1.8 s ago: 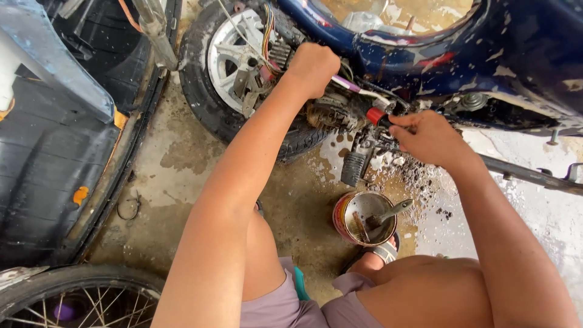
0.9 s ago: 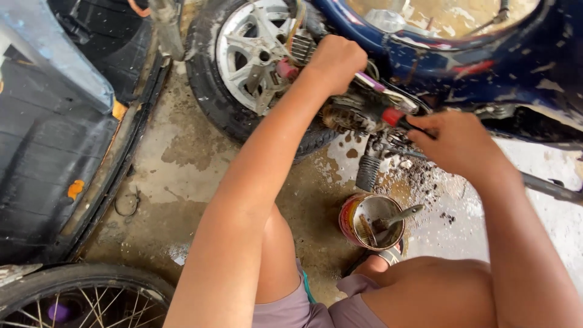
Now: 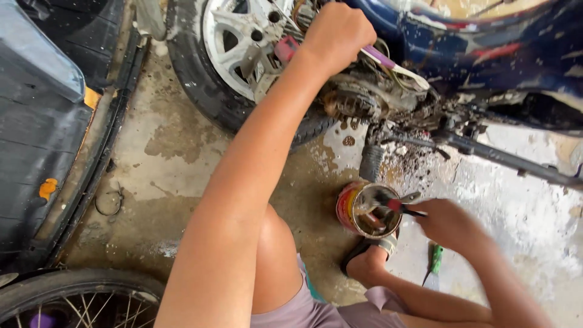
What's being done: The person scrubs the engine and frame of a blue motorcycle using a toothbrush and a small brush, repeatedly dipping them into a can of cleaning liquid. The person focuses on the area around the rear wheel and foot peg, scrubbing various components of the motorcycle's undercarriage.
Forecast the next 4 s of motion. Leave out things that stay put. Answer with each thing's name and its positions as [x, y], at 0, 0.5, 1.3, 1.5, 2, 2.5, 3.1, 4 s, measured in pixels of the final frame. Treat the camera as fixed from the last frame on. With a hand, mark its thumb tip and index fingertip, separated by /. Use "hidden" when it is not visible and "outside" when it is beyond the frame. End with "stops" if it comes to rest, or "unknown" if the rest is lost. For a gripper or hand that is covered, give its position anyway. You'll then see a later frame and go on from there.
purple and white toothbrush: [386, 61] [393, 60] [382, 49] [389, 45] [375, 41] [380, 40] [383, 45] [386, 48]
red and black paintbrush: [402, 209] [368, 72] [362, 70] [361, 70] [358, 64] hidden hidden [364, 71]
left hand: [343, 31]/[350, 53] [351, 34]/[362, 48] [354, 39]/[362, 49] [355, 29]/[358, 42] [357, 30]/[352, 42] [362, 39]/[349, 44] [365, 47]/[354, 43] [362, 49]/[354, 43]
right hand: [419, 218]/[407, 214] [405, 100]/[381, 73] [386, 90]/[377, 100] [402, 91]/[397, 100] [394, 72]/[392, 82] [388, 80]/[383, 91] [381, 68]/[384, 75] [389, 80]/[389, 86]

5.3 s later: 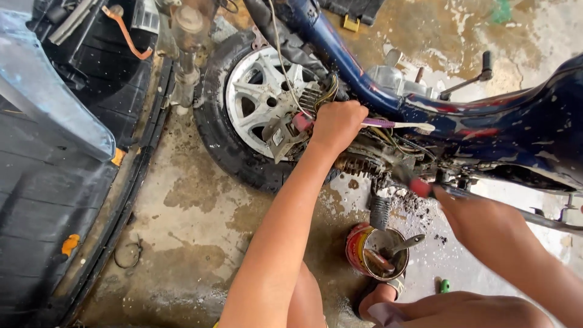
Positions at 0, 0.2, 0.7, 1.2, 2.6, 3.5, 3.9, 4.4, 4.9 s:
red and black paintbrush: [428, 190] [429, 263] [394, 262] [386, 249] [370, 146] [365, 175] [358, 175] [373, 180] [377, 180]
left hand: [357, 115]/[353, 127] [358, 118]/[353, 127] [367, 124]/[354, 126] [361, 120]/[352, 113] [365, 123]/[362, 112] [365, 124]/[362, 115] [365, 124]/[362, 114] [366, 129]/[361, 118] [368, 123]/[358, 121]
right hand: [454, 214]/[440, 188] [441, 269]/[434, 259] [397, 263]/[389, 257] [374, 246]/[375, 243] [354, 144]/[351, 146] [358, 163]/[351, 165] [362, 167]/[351, 170] [384, 179]/[372, 175] [382, 172]/[372, 166]

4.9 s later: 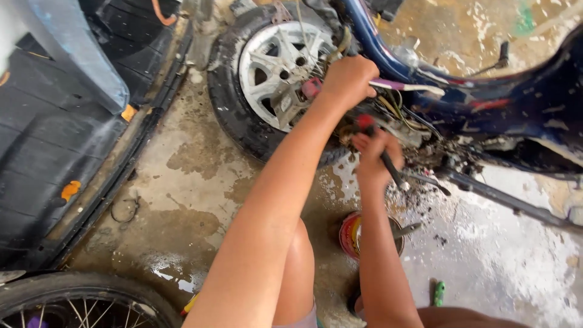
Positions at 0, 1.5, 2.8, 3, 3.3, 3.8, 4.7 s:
purple and white toothbrush: [397, 86] [395, 86] [388, 91] [375, 98] [336, 153] [323, 175] [312, 219]
red and black paintbrush: [377, 142] [388, 148] [339, 163] [358, 193] [407, 229] [388, 222] [402, 235]
left hand: [375, 90]/[365, 85] [374, 92]/[364, 88] [369, 100]/[359, 92] [364, 106]/[355, 100] [333, 166]/[324, 151] [314, 187]/[310, 177] [309, 225]/[304, 209]
right hand: [384, 132]/[374, 129] [389, 140]/[380, 143] [336, 154]/[330, 161] [351, 190]/[349, 196] [395, 233]/[395, 238] [383, 221]/[380, 231] [398, 232]/[396, 232]

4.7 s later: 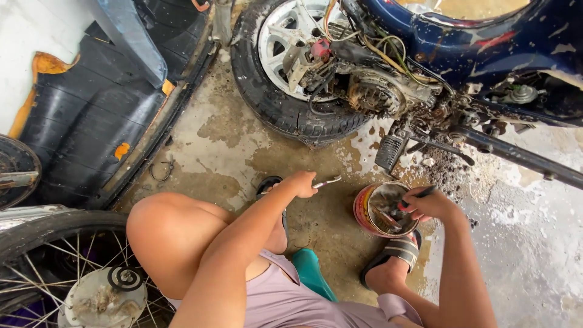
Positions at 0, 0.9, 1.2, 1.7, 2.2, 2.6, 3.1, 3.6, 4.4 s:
purple and white toothbrush: [321, 184] [324, 197] stops
red and black paintbrush: [411, 200] [371, 136] [368, 127] [363, 133] [364, 136] [363, 129] [350, 132] [360, 135] [355, 127]
left hand: [317, 189]/[315, 175] [306, 126]/[306, 115] [307, 128]/[313, 115] [304, 134]/[312, 121] [290, 143]/[296, 132] [291, 142]/[295, 130] [294, 144]/[298, 132] [286, 146]/[291, 134] [282, 151]/[287, 136]
right hand: [406, 196]/[406, 199] [366, 127]/[370, 116] [369, 115]/[368, 104] [368, 124]/[367, 114] [359, 128]/[360, 117] [361, 122]/[358, 122] [346, 135]/[346, 127] [355, 129]/[354, 120] [351, 120]/[350, 115]

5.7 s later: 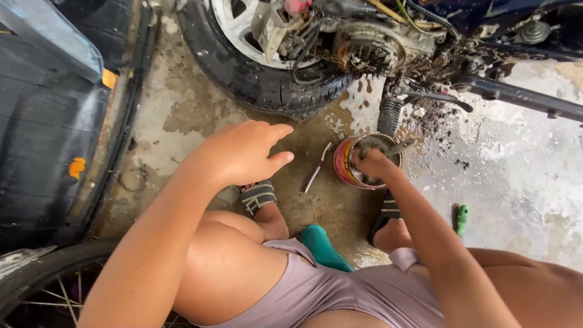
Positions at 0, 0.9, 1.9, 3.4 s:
red and black paintbrush: [363, 153] [369, 138] [322, 84] [395, 65]
left hand: [285, 155]/[284, 132] [276, 161]/[273, 137] [267, 152]/[262, 130] [270, 148]/[270, 123]
right hand: [354, 157]/[350, 158] [355, 138]/[349, 135] [333, 70]/[319, 83] [384, 47]/[372, 45]

